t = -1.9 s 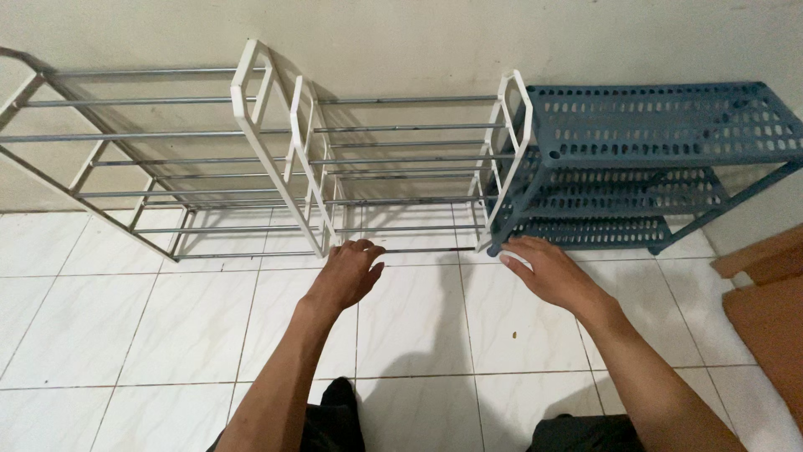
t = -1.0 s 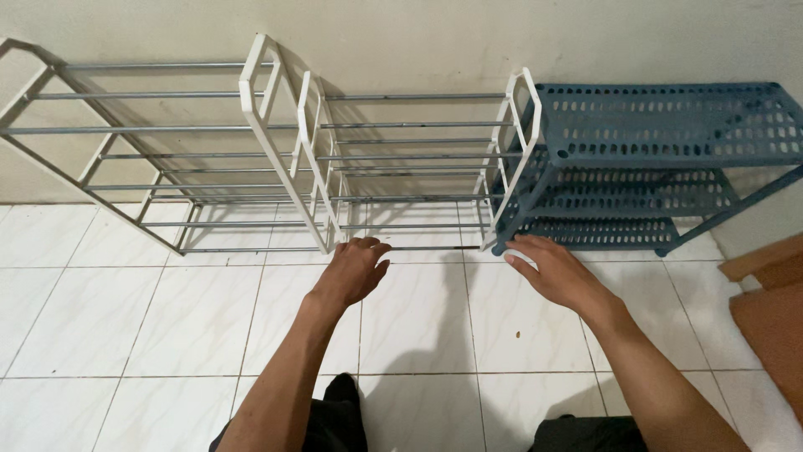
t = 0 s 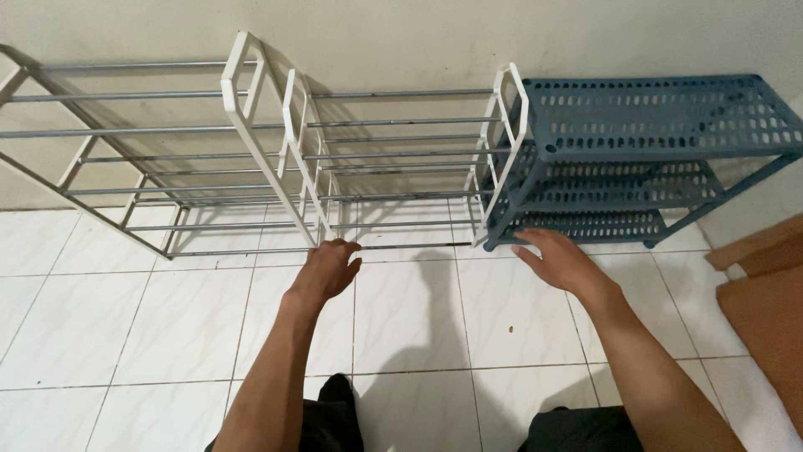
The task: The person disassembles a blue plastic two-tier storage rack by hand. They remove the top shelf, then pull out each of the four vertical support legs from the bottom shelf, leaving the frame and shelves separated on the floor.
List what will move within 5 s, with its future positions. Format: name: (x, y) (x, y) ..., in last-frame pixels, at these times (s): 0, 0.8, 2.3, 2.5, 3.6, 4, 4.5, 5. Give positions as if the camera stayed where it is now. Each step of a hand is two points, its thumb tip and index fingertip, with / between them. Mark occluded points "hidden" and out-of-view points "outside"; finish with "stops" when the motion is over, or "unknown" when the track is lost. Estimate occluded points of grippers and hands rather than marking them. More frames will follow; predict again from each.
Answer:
blue plastic storage rack: (637, 141) (637, 141) (637, 141) (637, 141) (646, 145) (649, 148) (661, 168) (658, 199)
left hand: (358, 261)/(359, 248) (389, 264)/(390, 251) (490, 281)/(493, 253) (518, 256)/(522, 224) (585, 155)/(569, 134) (570, 159)/(579, 141) (594, 182)/(590, 161) (580, 211)/(577, 188)
right hand: (517, 250)/(518, 234) (537, 261)/(539, 245) (668, 295)/(673, 265) (691, 272)/(702, 241) (655, 172)/(685, 144) (655, 167)/(670, 151) (670, 191)/(687, 174) (663, 233)/(680, 209)

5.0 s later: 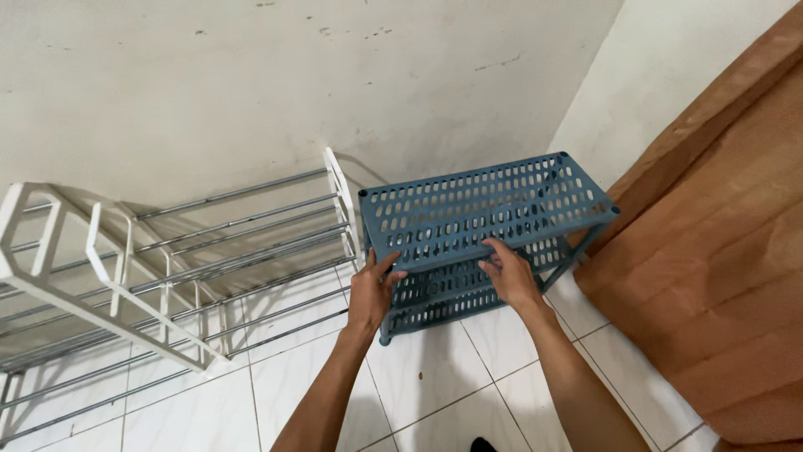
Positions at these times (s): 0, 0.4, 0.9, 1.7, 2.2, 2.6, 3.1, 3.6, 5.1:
blue plastic storage rack: (483, 229) (486, 242) (488, 247) (488, 248) (488, 248) (485, 247) (483, 250) (482, 250) (489, 247)
left hand: (404, 272)/(398, 251) (394, 295)/(376, 258) (393, 297)/(381, 289) (392, 300)/(381, 295) (390, 302)/(376, 313) (389, 301)/(378, 303) (389, 306)/(376, 304) (391, 305)/(377, 302) (393, 302)/(385, 303)
right hand: (481, 265)/(487, 242) (482, 279)/(490, 256) (458, 283)/(487, 258) (404, 291)/(374, 266) (404, 290)/(377, 265) (402, 296)/(377, 266) (397, 296)/(377, 264) (397, 297)/(381, 265) (404, 296)/(370, 274)

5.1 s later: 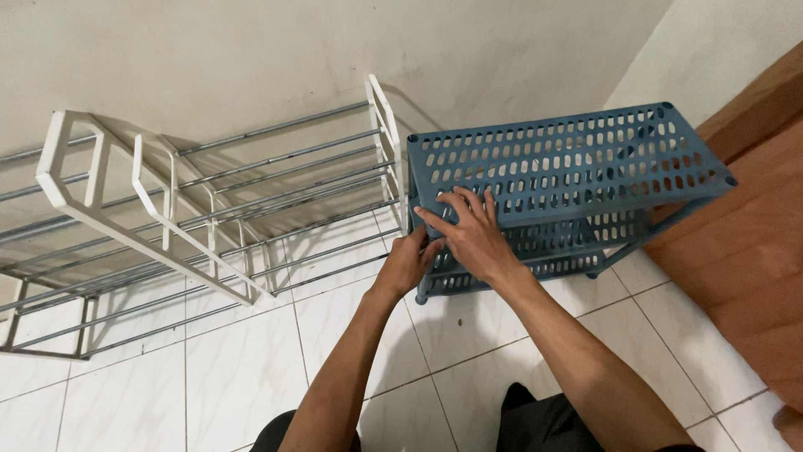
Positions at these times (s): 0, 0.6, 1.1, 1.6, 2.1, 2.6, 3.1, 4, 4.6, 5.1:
blue plastic storage rack: (556, 186) (554, 187) (554, 190) (553, 182) (555, 179) (546, 167) (553, 171) (549, 171) stops
left hand: (441, 243)/(431, 244) (440, 250)/(432, 247) (436, 263)/(441, 250) (424, 238)/(410, 207) (446, 225)/(435, 193) (455, 224)/(449, 212) (462, 238)/(457, 224) (457, 237)/(454, 228) (450, 238)/(446, 226) (449, 234)/(444, 220)
right hand: (452, 237)/(418, 213) (449, 248)/(428, 220) (424, 235)/(443, 185) (467, 258)/(458, 209) (526, 278)/(491, 235) (546, 273)/(519, 239) (474, 242)/(454, 205) (475, 229)/(447, 209) (474, 237)/(444, 206) (477, 236)/(444, 206)

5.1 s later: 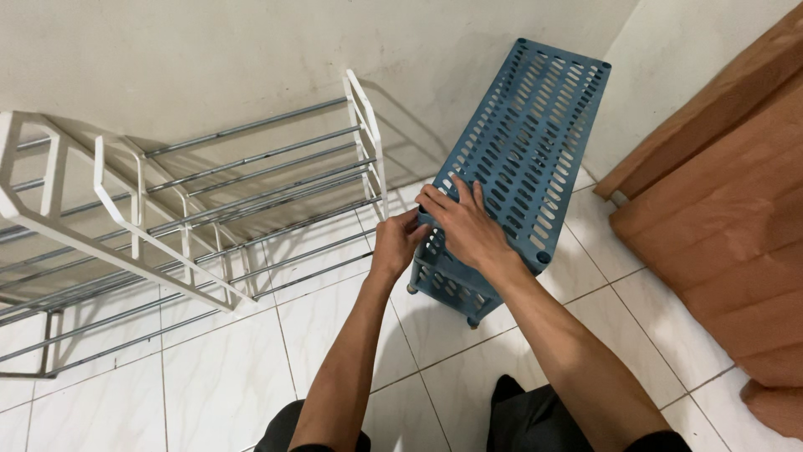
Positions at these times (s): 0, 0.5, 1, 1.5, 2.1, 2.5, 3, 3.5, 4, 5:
left hand: (427, 228)/(422, 214) (428, 229)/(425, 215) (428, 227)/(421, 217) (421, 226)/(422, 205) (425, 216)/(427, 226) (420, 219)/(423, 210) (429, 216)/(423, 215) (418, 212)/(425, 205) (403, 207)/(409, 191) (416, 202)/(420, 202)
right hand: (455, 228)/(422, 199) (455, 229)/(422, 198) (439, 237)/(419, 197) (432, 232)/(414, 197) (454, 230)/(410, 197) (445, 226)/(407, 193) (438, 222)/(415, 176) (440, 228)/(428, 181) (484, 233)/(494, 203) (527, 214)/(550, 203)

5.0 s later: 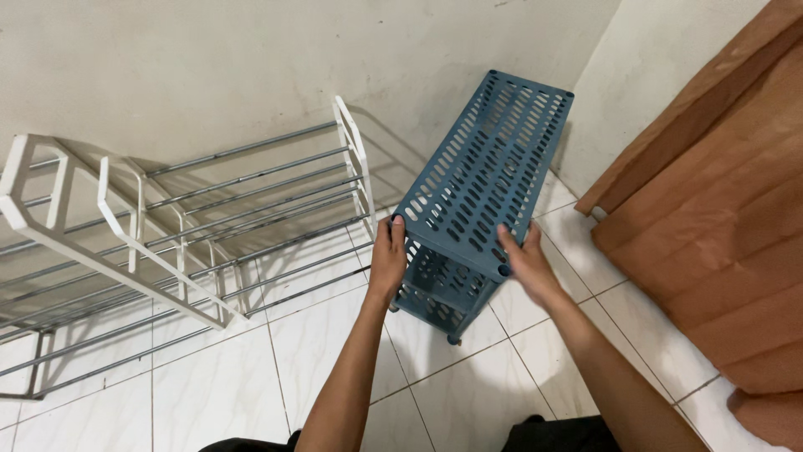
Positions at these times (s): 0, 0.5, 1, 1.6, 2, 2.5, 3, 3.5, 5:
blue plastic storage rack: (486, 182) (491, 190) (489, 188) (514, 196) (504, 189) (510, 192) (508, 190) (519, 187) (471, 189)
left hand: (398, 218)/(403, 219) (381, 185)/(373, 180) (468, 261)/(404, 227) (420, 239)/(384, 196) (396, 218)/(370, 178) (399, 217)/(372, 185) (392, 206)/(368, 195) (387, 190)/(376, 172) (509, 241)/(458, 220)
right hand: (502, 227)/(526, 217) (466, 254)/(469, 251) (515, 219)/(510, 222) (511, 227)/(509, 233) (605, 210)/(637, 190) (623, 209)/(642, 200) (635, 216)/(659, 212) (646, 232)/(644, 237) (525, 275)/(527, 274)

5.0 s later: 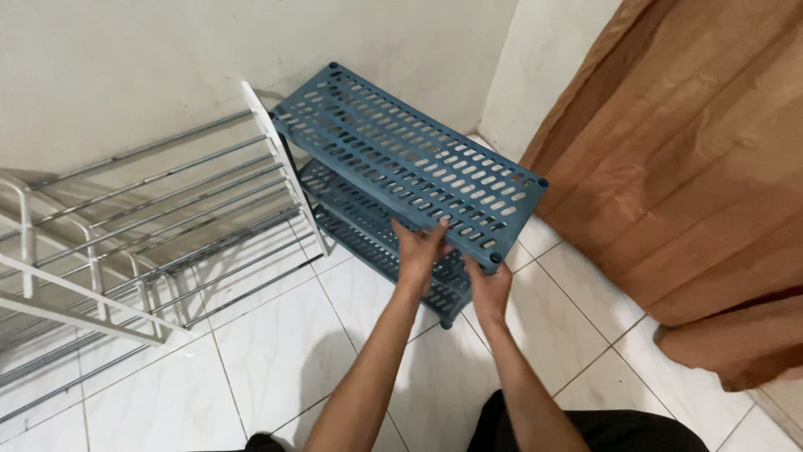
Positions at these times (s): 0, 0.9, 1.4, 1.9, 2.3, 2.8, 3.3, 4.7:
blue plastic storage rack: (404, 176) (407, 172) (402, 171) (402, 174) (402, 172) (404, 174) (405, 172) (421, 178)
left hand: (444, 224)/(395, 209) (458, 258)/(466, 232) (454, 252)/(460, 231) (450, 261)/(486, 238) (454, 255)/(483, 235) (454, 254)/(466, 245) (467, 256)/(473, 240) (482, 248)/(414, 228)
right hand: (466, 256)/(468, 254) (463, 258)/(467, 260) (469, 255)/(467, 253) (462, 273)/(464, 262) (469, 257)/(470, 252) (464, 263)/(465, 262) (460, 262)/(467, 260) (532, 201)/(552, 190)

